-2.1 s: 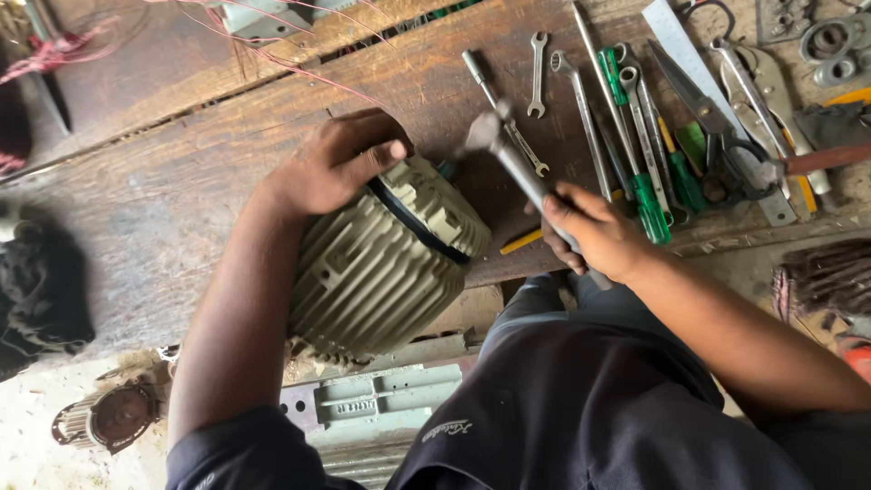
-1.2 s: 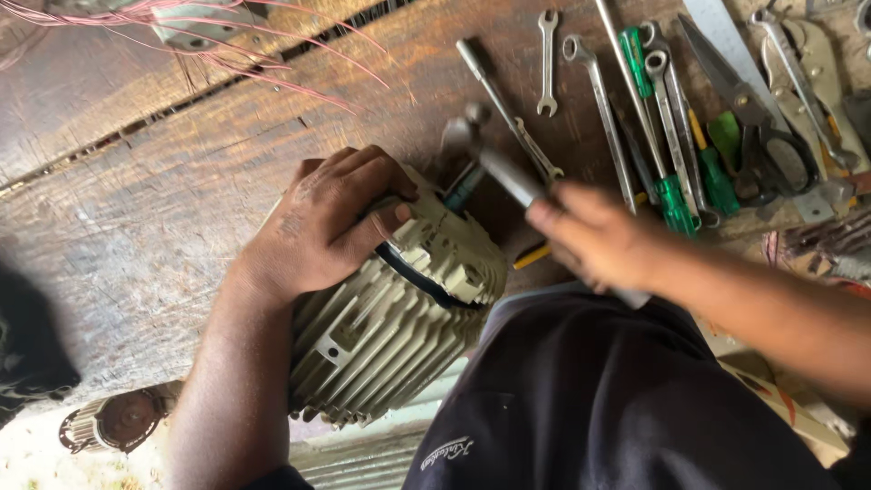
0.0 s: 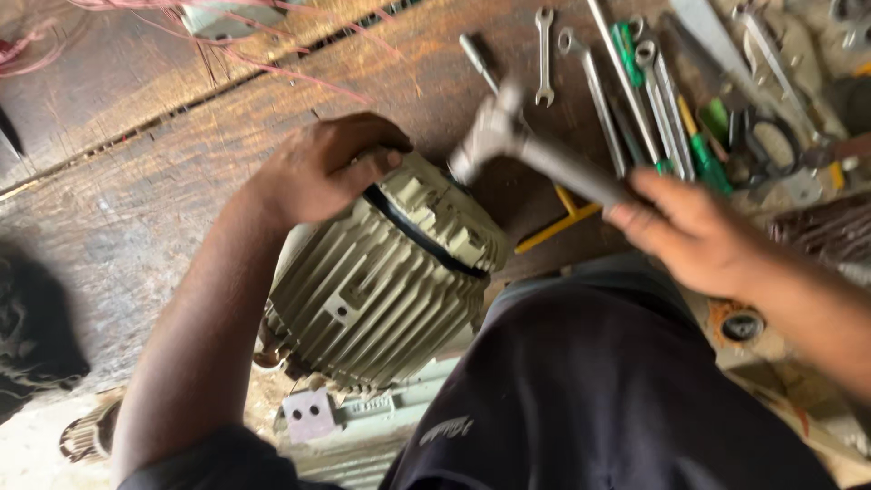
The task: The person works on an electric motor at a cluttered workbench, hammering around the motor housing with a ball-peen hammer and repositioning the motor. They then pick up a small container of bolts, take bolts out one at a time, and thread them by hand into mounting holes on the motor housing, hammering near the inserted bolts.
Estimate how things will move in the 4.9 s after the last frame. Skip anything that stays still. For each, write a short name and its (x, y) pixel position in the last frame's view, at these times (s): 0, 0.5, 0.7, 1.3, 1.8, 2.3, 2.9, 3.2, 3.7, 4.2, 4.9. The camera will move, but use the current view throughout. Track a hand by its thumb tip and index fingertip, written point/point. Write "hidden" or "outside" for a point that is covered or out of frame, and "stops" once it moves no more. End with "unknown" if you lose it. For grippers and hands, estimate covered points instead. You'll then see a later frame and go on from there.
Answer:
pale green finned electric motor: (381, 272) (371, 264) (368, 258) (372, 250) (373, 248) (373, 252) (374, 253) (375, 254) (394, 276) (401, 280) (394, 282)
steel ball-peen hammer: (572, 170) (535, 152) (527, 142) (522, 161) (520, 162) (512, 170) (548, 115) (547, 127) (554, 226) (533, 242) (547, 234)
left hand: (394, 155)/(403, 145) (379, 150)/(393, 140) (371, 148)/(387, 141) (369, 146)/(388, 136) (371, 143)/(387, 136) (367, 145)/(383, 136) (364, 140)/(382, 135) (368, 143)/(385, 138) (400, 179)/(407, 160) (389, 177)/(404, 163) (380, 169)/(397, 167)
right hand: (615, 216)/(616, 216) (580, 195)/(592, 205) (558, 188)/(581, 201) (543, 197)/(569, 205) (549, 209)/(578, 216) (546, 207)/(572, 218) (551, 172)/(581, 187) (547, 208)/(574, 217) (584, 270)/(583, 272) (553, 267)/(554, 266) (561, 265)/(560, 270)

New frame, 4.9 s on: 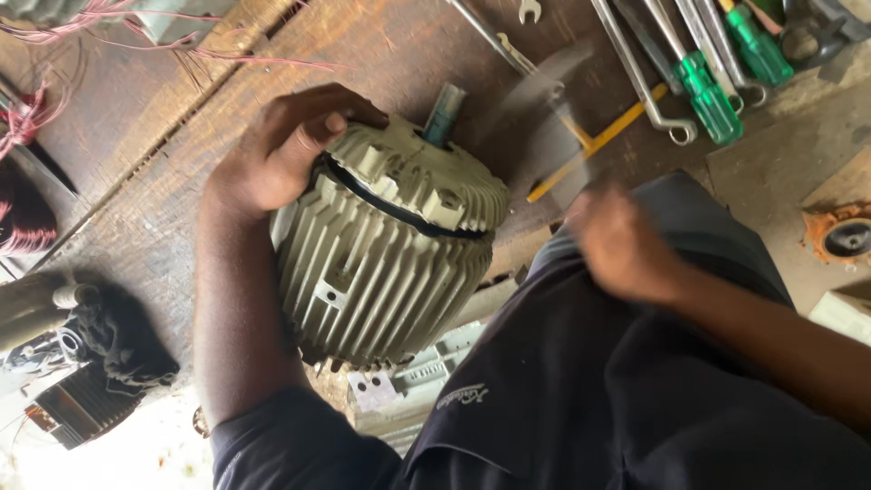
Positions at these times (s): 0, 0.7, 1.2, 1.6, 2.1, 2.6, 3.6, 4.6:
pale green finned electric motor: (386, 242) (387, 245) (386, 246) (386, 249) (386, 246) (388, 242) (407, 213) hidden
steel ball-peen hammer: (569, 163) (615, 119) (615, 115) (558, 178) (555, 186) (548, 189) (545, 91) (570, 81)
left hand: (337, 122)/(371, 119) (338, 121)/(372, 119) (338, 122)/(372, 121) (342, 128)/(376, 126) (341, 121)/(376, 119) (339, 121)/(369, 115) (409, 186)/(355, 138) unknown
right hand: (589, 196)/(591, 202) (589, 197)/(593, 206) (593, 193)/(599, 211) (577, 210)/(582, 213) (566, 215)/(577, 211) (566, 215)/(589, 215) (593, 156)/(581, 108) (606, 143)/(579, 103)

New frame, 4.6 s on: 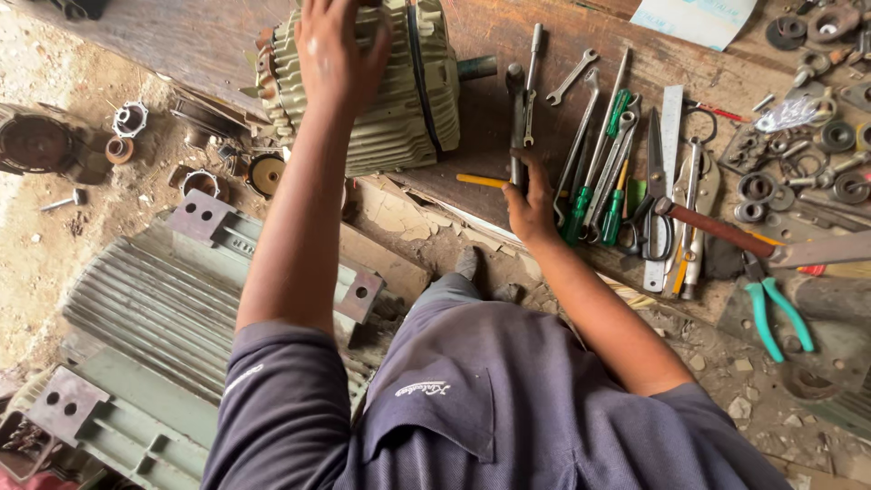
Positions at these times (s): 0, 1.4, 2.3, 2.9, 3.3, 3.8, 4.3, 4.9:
pale green finned electric motor: hidden (387, 42) (387, 60) (383, 68) (387, 72) (393, 72) (394, 68) (386, 74)
steel ball-peen hammer: (519, 125) (509, 116) (479, 141) (523, 161) (509, 171) (484, 176) (478, 175) (561, 174)
right hand: (502, 179)/(512, 139) (515, 136)/(499, 154) (488, 163)/(475, 175) (531, 181)/(511, 194) (510, 188)/(491, 202) (486, 194)/(474, 209) (482, 194)/(471, 209) (544, 189)/(524, 201)

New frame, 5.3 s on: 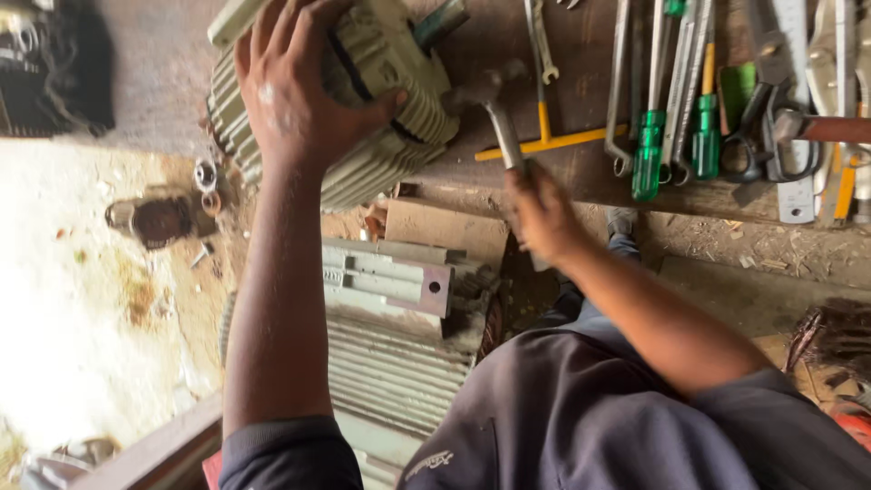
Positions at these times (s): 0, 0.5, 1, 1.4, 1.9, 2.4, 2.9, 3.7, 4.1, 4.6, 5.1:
pale green finned electric motor: (333, 88) (329, 99) (327, 98) (322, 96) (330, 75) (342, 65) (322, 56) (319, 109) stops
steel ball-peen hammer: (510, 152) (504, 149) (505, 149) (518, 40) (503, 6) (510, 35) (463, 23) (444, 9) outside (460, 29) (466, 55)
left hand: (389, 100)/(341, 14) (389, 93)/(337, 4) (392, 94)/(337, 17) (391, 94)/(334, 1) (392, 98)/(335, 5) (385, 101)/(337, 10) (392, 114)/(341, 7) (347, 1)/(396, 13) (349, 9)/(389, 18) (348, 19)/(390, 20) (345, 12)/(387, 18)
right hand: (528, 169)/(524, 184) (536, 155)/(526, 159) (522, 161)/(514, 176) (509, 62)/(516, 74) (499, 18)/(496, 27) (497, 64)/(502, 73) (482, 42)/(479, 45) (453, 18)/(461, 61) (446, 13)/(451, 58) (469, 30)/(474, 71) (477, 73)/(481, 107)

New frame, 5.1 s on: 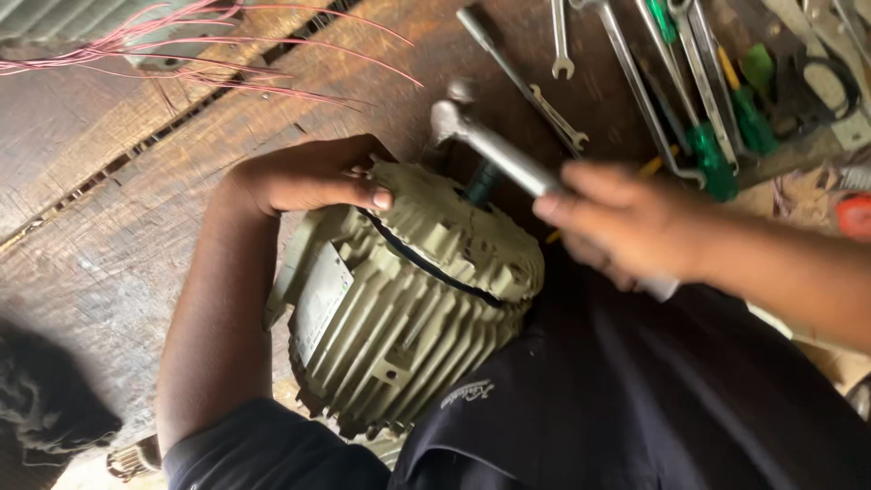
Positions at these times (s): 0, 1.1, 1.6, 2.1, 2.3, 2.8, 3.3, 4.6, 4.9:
pale green finned electric motor: (406, 299) (415, 277) (405, 275) (404, 276) (406, 271) (395, 277) (419, 293) (405, 292) (404, 294)
steel ball-peen hammer: (527, 173) (589, 223) (590, 237) (588, 241) (624, 178) (560, 137) (528, 153) (671, 200) (636, 207)
left hand: (384, 204)/(388, 168) (469, 273)/(409, 219) (446, 264)/(385, 221) (452, 255)/(392, 225) (451, 253)/(402, 202) (408, 237)/(368, 152) (348, 177)/(368, 169) (391, 232)/(392, 172) (393, 233)/(391, 176)
right hand: (558, 188)/(569, 209) (611, 218)/(605, 244) (609, 229)/(602, 255) (606, 241)/(599, 259) (630, 200)/(624, 223) (578, 166)/(571, 190) (549, 167)/(563, 197) (694, 224)/(673, 245) (654, 228)/(643, 256)

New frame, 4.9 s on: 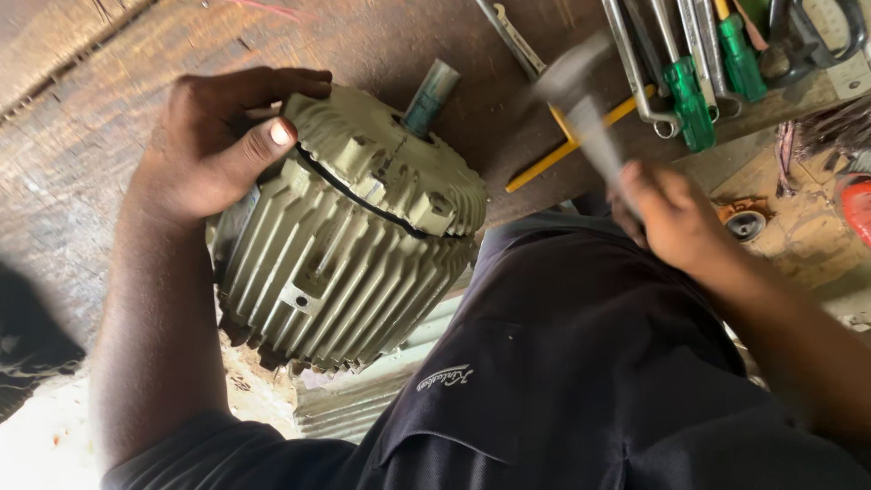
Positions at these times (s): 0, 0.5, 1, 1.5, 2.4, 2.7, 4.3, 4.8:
pale green finned electric motor: (346, 229) (345, 228) (336, 203) (336, 203) (336, 203) (336, 203) hidden hidden
steel ball-peen hammer: (603, 150) (574, 176) (611, 38) (565, 17) (565, 17) (565, 17) hidden hidden
left hand: (292, 134)/(315, 84) (284, 131)/(314, 85) (371, 213)/(298, 104) (590, 293)/(552, 253) outside outside unknown
right hand: (621, 175)/(609, 208) (606, 196)/(603, 214) (625, 105)/(637, 42) (614, 109)/(612, 71) unknown

